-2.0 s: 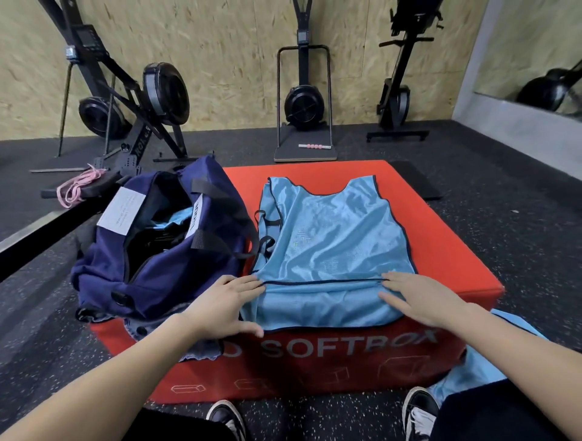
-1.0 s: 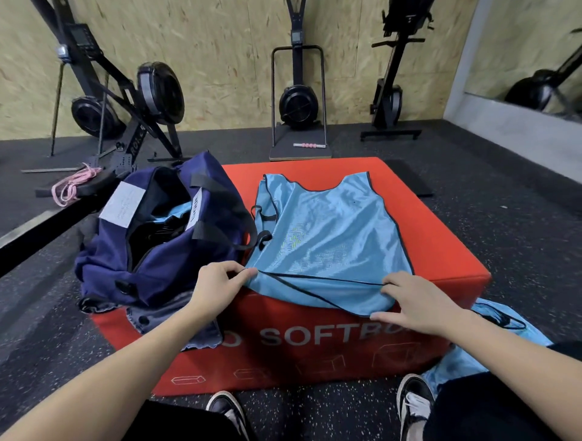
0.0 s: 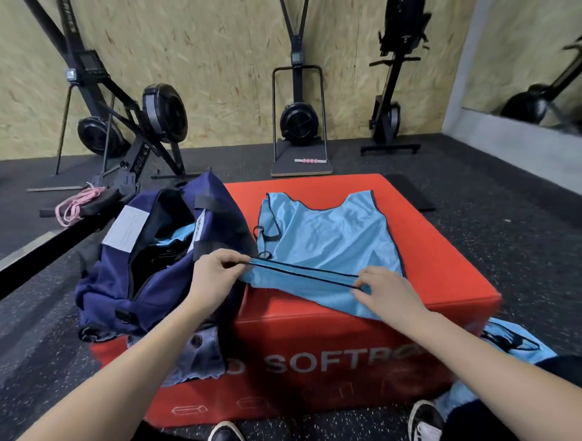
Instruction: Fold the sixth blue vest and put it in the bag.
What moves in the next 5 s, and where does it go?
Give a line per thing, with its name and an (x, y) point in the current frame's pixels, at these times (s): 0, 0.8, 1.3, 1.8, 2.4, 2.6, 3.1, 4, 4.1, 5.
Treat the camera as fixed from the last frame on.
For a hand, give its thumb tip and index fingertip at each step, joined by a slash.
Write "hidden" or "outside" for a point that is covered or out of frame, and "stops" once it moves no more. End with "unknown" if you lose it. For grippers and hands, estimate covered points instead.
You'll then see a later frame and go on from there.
light blue vest with black trim: (326, 252) (358, 137) (369, 120) (347, 195) (339, 242) (336, 227) (341, 80) (359, 268) (357, 265) (351, 271)
left hand: (247, 270)/(251, 263) outside outside (241, 70)/(235, 77) (266, 182)/(265, 186) (265, 161)/(267, 163) (252, 11)/(252, 7) (269, 238)/(259, 242) (272, 227)/(265, 230) (283, 234)/(280, 229)
right hand: (351, 290)/(354, 288) outside outside (449, 73)/(456, 66) (408, 177)/(404, 178) (405, 161)/(401, 160) (441, 4)/(442, 6) (447, 232)/(447, 233) (441, 220)/(437, 221) (388, 236)/(395, 229)

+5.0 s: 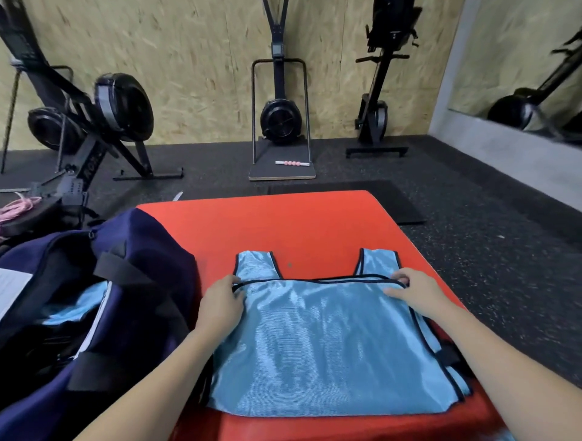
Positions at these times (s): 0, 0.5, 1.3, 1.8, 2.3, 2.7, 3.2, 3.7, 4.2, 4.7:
light blue vest with black trim: (332, 344) (329, 344) (328, 341) (327, 313) (328, 315) (323, 307) (319, 318) (324, 321) (343, 298) (324, 307)
left hand: (241, 290)/(239, 280) (239, 280)/(237, 282) (246, 280)/(246, 274) (241, 249)/(241, 244) (241, 262)/(237, 250) (317, 350)/(305, 322) (260, 345)/(242, 324) (261, 378)/(239, 368) (268, 311)/(255, 290) (258, 303)/(257, 285)
right hand: (381, 291)/(390, 279) (395, 287)/(399, 276) (384, 274)/(391, 277) (388, 249)/(391, 244) (392, 249)/(397, 249) (336, 350)/(342, 314) (383, 347)/(394, 321) (440, 390)/(422, 372) (425, 372)/(433, 380) (285, 383)/(287, 386)

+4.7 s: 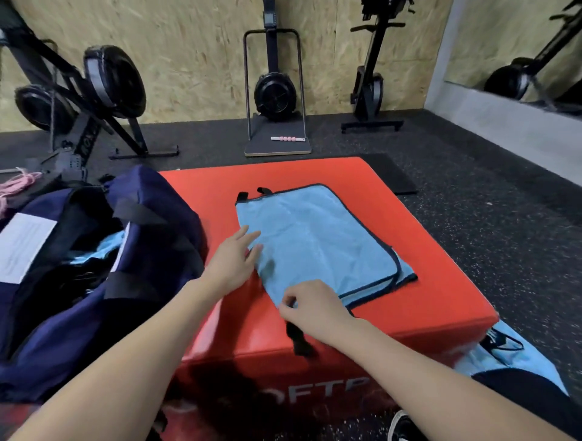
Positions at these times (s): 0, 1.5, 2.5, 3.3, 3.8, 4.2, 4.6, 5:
light blue vest with black trim: (316, 246) (317, 322) (312, 294) (303, 292) (313, 289) (299, 298) (300, 299) (290, 283)
left hand: (258, 246)/(257, 232) (246, 323)/(244, 328) (241, 253)/(240, 253) (261, 257)/(261, 249) (266, 245)/(256, 254) (324, 254)/(307, 233) (319, 262)/(310, 238) (292, 339)/(286, 314)
right hand: (283, 304)/(286, 307) (383, 315)/(384, 316) (333, 235)/(341, 234) (291, 262)/(284, 233) (331, 244)/(328, 244) (334, 284)/(350, 286) (338, 286)/(349, 285) (333, 323)/(337, 313)

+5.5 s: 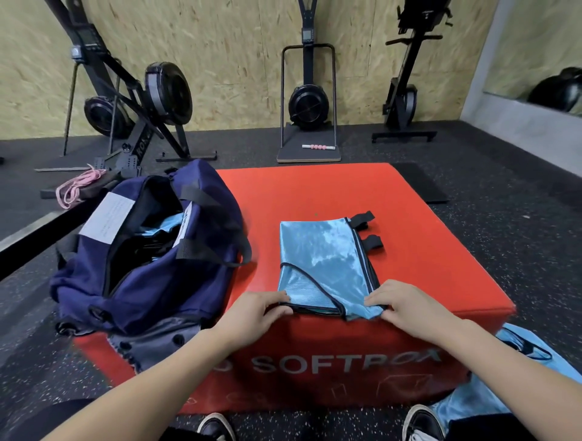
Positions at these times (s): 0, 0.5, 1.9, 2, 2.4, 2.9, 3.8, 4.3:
light blue vest with black trim: (324, 268) (328, 273) (325, 266) (322, 267) (333, 259) (330, 253) (338, 272) (335, 277)
left hand: (290, 309)/(291, 304) (286, 270)/(286, 279) (295, 251)/(303, 246) (297, 251)/(304, 249) (307, 272)/(310, 270) (318, 293)/(316, 282) (321, 252)/(319, 254) (309, 253)/(316, 250)
right hand: (381, 315)/(367, 307) (375, 281)/(376, 281) (338, 235)/(346, 229) (333, 246)/(341, 244) (353, 256)/(357, 252) (331, 288)/(335, 291) (360, 260)/(359, 260) (348, 254)/(350, 258)

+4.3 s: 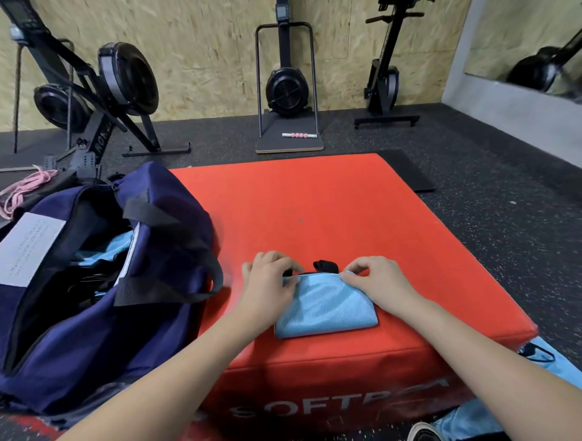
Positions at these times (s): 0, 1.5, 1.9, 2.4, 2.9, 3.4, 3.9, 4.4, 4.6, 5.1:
light blue vest with black trim: (326, 305) (298, 291) (257, 288) (61, 259) (24, 246) (102, 226) (99, 220) (74, 225) stops
navy duffel bag: (91, 289) (91, 289) (91, 289) (91, 289) (91, 289) (87, 303) (60, 291) (63, 292) (69, 294) (11, 243)
left hand: (293, 276)/(301, 272) (283, 278)/(291, 268) (234, 301)/(237, 271) (55, 272)/(48, 252) (15, 257)/(6, 234) (79, 237)/(86, 223) (78, 231)/(79, 222) (55, 232)/(48, 220) (38, 255)/(36, 246) outside
right hand: (340, 274)/(343, 278) (329, 311)/(321, 295) (303, 276)/(311, 265) (134, 249)/(132, 225) (95, 241)/(96, 225) (142, 236)/(145, 228) (122, 226)/(135, 215) (117, 222)/(122, 218) (106, 221)/(114, 224) (93, 136)/(90, 154)

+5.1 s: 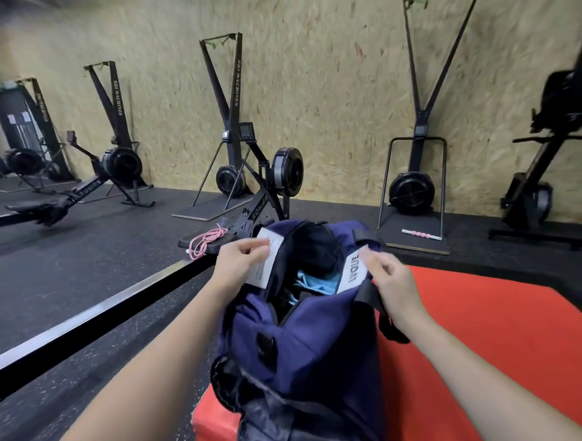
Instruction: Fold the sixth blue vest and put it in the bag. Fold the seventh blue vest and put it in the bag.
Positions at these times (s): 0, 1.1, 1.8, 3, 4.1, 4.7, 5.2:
navy duffel bag: (305, 323) (358, 327) stops
left hand: (268, 255)/(268, 248) outside outside outside outside outside (438, 249)/(436, 236)
right hand: (360, 255)/(356, 267) outside outside outside unknown

